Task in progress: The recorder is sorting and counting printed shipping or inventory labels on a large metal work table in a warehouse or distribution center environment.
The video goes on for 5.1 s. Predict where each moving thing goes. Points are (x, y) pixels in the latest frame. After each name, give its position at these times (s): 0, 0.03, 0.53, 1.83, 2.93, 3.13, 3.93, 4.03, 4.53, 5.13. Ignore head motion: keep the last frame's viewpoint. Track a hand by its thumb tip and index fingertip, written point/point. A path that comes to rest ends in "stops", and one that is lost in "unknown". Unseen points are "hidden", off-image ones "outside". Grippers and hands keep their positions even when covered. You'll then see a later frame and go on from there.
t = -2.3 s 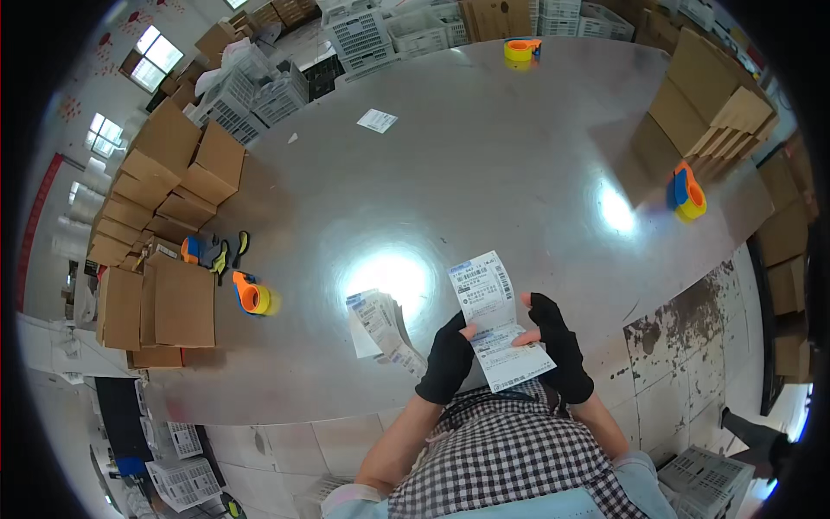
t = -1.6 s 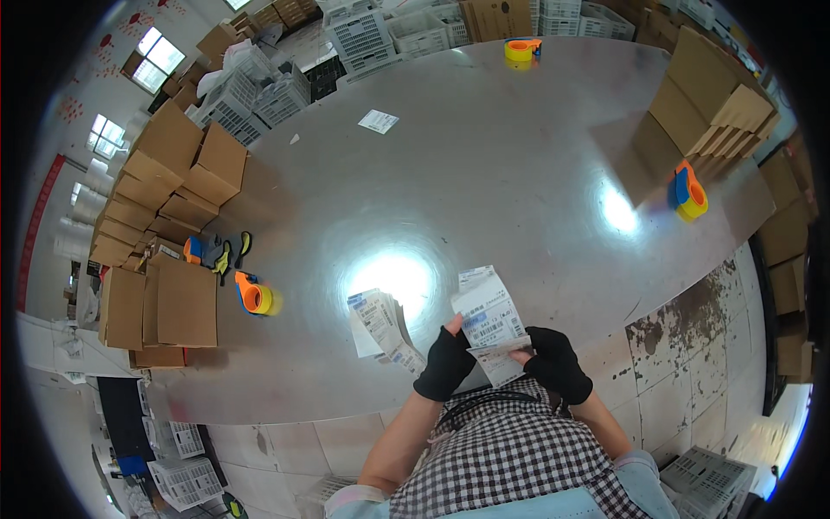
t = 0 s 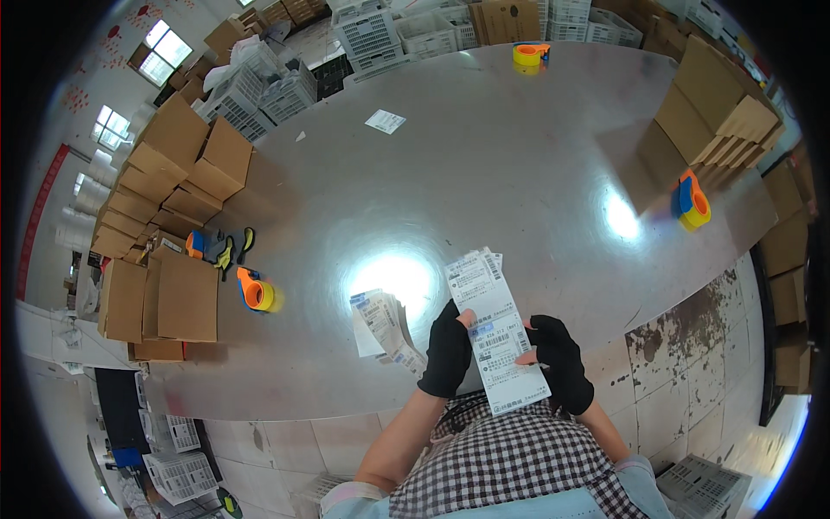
small folded stack of shipping labels: (494, 333) (494, 332) (508, 300) (473, 319) (487, 331) (487, 333) (487, 339) (483, 339) (509, 335) (604, 254)
left hand: (468, 313)/(477, 294) (468, 314)/(477, 296) (484, 329)/(494, 313) (450, 312)/(470, 300) (465, 322)/(469, 300) (466, 323)/(471, 303) (475, 352)/(500, 323) (468, 352)/(496, 319) (488, 354)/(510, 333) (395, 371)/(406, 379)
right hand: (518, 375)/(524, 357) (518, 375)/(523, 357) (526, 346)/(527, 329) (518, 368)/(518, 350) (523, 379)/(522, 371) (525, 377)/(522, 370) (515, 368)/(514, 360) (513, 368)/(513, 358) (521, 353)/(527, 339) (612, 252)/(619, 223)

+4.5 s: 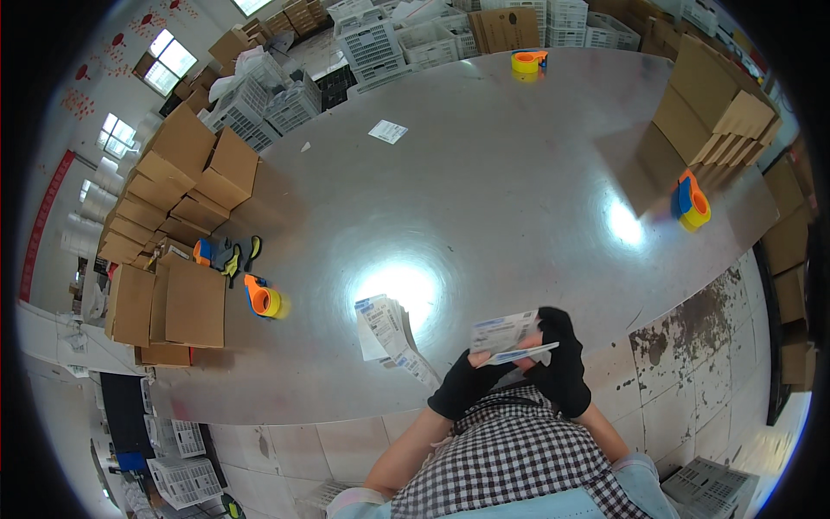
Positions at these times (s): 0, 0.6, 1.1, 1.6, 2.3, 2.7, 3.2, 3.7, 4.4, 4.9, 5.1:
small folded stack of shipping labels: (508, 339) (603, 256) (505, 299) (404, 368) (395, 389) (398, 392) (395, 389) (406, 379) (420, 368) (440, 366) (445, 370)
left hand: (488, 358)/(510, 337) (398, 377)/(409, 385) (418, 378)/(416, 364) (448, 378)/(453, 353) (436, 381)/(443, 356) (440, 385)/(445, 358) (442, 384)/(446, 356) (442, 377)/(443, 352) (448, 370)/(450, 349) (464, 369)/(467, 350) (464, 367)/(470, 350)
right hand: (520, 356)/(526, 342) (613, 255)/(619, 226) (527, 299)/(535, 255) (445, 377)/(436, 357) (439, 400)/(437, 393) (446, 400)/(439, 394) (439, 397)/(422, 376) (449, 393)/(447, 379) (468, 392)/(462, 379) (483, 398)/(477, 380) (486, 401)/(482, 386)

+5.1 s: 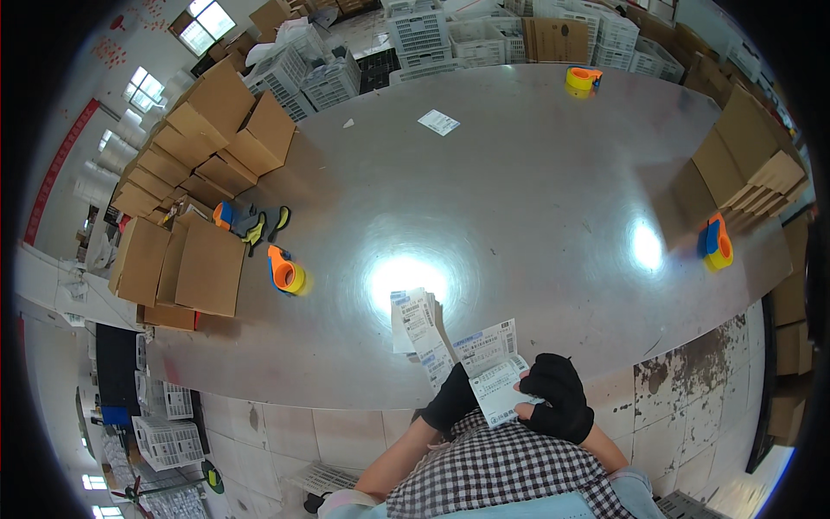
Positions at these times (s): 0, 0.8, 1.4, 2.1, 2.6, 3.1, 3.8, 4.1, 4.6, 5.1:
small folded stack of shipping labels: (495, 372) (494, 382) (502, 351) (624, 258) (623, 250) (627, 246) (635, 246) stops
long loosely piled strip of shipping labels: (419, 330) (419, 330) (419, 330) (419, 330) (419, 330) (419, 330) (426, 346) (429, 344) (422, 344) hidden
left hand: (493, 370)/(500, 354) (488, 364)/(494, 343) (500, 382)/(504, 361) (399, 378)/(398, 373) (395, 383)/(391, 377) (396, 393)/(391, 386) (442, 378)/(428, 370) (450, 381)/(447, 373) (340, 318)/(335, 320) (307, 284)/(308, 286)
right hand: (520, 406)/(522, 392) (522, 406)/(524, 402) (514, 374)/(520, 348) (627, 271)/(634, 261) (626, 263)/(633, 253) (632, 257)/(640, 247) (499, 342)/(501, 326) (474, 348)/(476, 332) (464, 369)/(461, 363) unknown

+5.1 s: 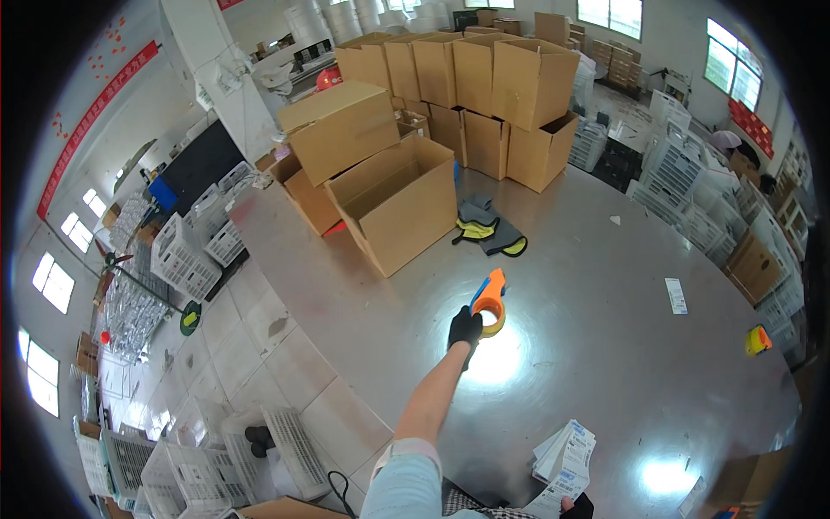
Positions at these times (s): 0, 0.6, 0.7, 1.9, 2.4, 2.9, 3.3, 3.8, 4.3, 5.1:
long loosely piled strip of shipping labels: hidden hidden hidden (566, 459) (593, 459) (595, 485) (594, 490) (590, 497) (579, 495) (580, 495)
orange and blue tape dispenser with yellow tape: (488, 305) (517, 265) (542, 255) (516, 205) stops
left hand: (476, 314)/(473, 314) (502, 280)/(503, 279) (530, 268)/(531, 265) (496, 236)/(501, 231) (531, 459)/(532, 469) (529, 486)/(530, 491) (532, 492)/(533, 488) (541, 499)/(544, 489) (542, 465)/(560, 464) (558, 457)/(572, 454)

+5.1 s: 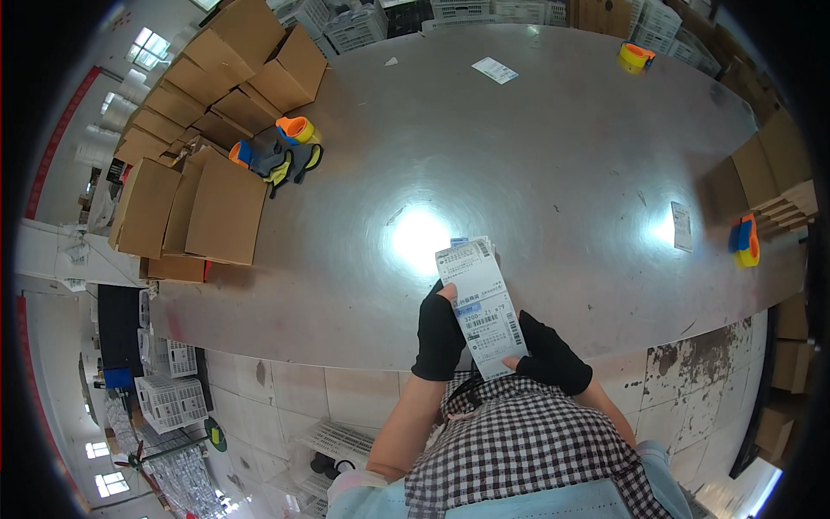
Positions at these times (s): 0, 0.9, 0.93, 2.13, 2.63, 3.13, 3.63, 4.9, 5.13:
long loosely piled strip of shipping labels: (481, 308) (481, 309) (481, 309) (475, 297) (495, 317) (492, 313) (494, 289) (487, 301) (482, 292)
left hand: (449, 285)/(469, 272) (462, 287)/(473, 277) (462, 287)/(472, 277) (447, 282)/(467, 272) (470, 297)/(480, 280) (463, 297)/(478, 286) (479, 313)/(481, 289) (457, 297)/(473, 277) (460, 296)/(473, 279)
right hand: (509, 359)/(505, 311) (509, 360)/(504, 323) (509, 360)/(505, 322) (519, 350)/(518, 335) (517, 356)/(524, 339) (520, 362)/(525, 347) (531, 339)/(535, 327) (514, 340)/(517, 335) (513, 341)/(516, 336)

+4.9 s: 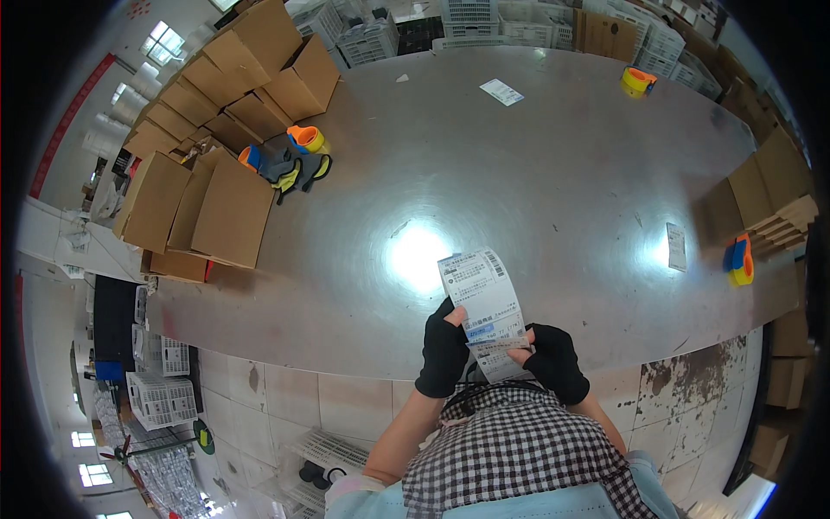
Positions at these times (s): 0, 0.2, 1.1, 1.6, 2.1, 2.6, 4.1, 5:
long loosely piled strip of shipping labels: (486, 313) (482, 304) (484, 310) (487, 316) (497, 328) (488, 322) (489, 329) (496, 314)
left hand: (458, 307)/(473, 289) (461, 306)/(474, 292) (456, 308)/(473, 291) (470, 311)/(478, 294) (481, 315)/(482, 295) (457, 303)/(466, 284) stops
right hand: (511, 351)/(514, 347) (510, 352)/(513, 348) (509, 354)/(514, 349) (510, 357)/(509, 343) (518, 365)/(522, 345) (515, 376)/(522, 359) (520, 385)/(521, 372) (516, 354)/(512, 335)

